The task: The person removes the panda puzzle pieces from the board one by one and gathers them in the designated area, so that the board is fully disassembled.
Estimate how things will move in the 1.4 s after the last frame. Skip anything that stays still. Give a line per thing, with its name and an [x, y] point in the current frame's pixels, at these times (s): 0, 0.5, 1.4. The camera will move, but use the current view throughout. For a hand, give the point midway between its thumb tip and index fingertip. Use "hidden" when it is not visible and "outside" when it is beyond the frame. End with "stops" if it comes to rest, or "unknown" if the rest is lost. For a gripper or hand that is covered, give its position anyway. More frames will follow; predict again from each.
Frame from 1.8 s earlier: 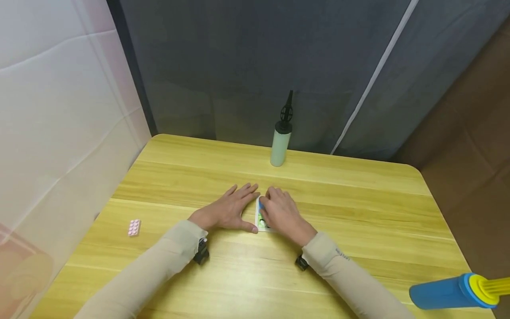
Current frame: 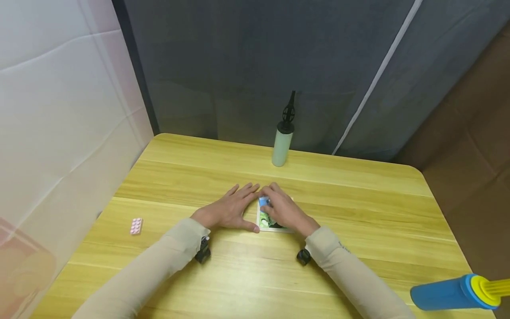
blue sky corner puzzle piece: [264, 202] [263, 201] [296, 185]
right hand: [249, 201] [251, 198] [285, 181]

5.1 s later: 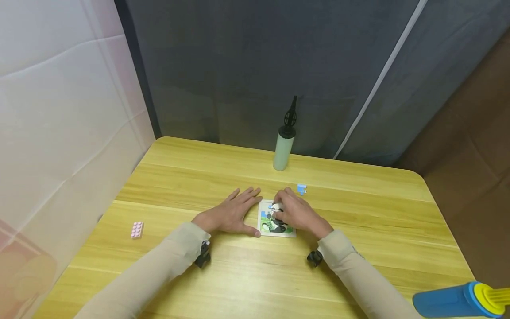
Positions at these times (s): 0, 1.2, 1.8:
panda head puzzle piece: [276, 206] [277, 206] [307, 186]
right hand: [262, 208] [264, 207] [295, 184]

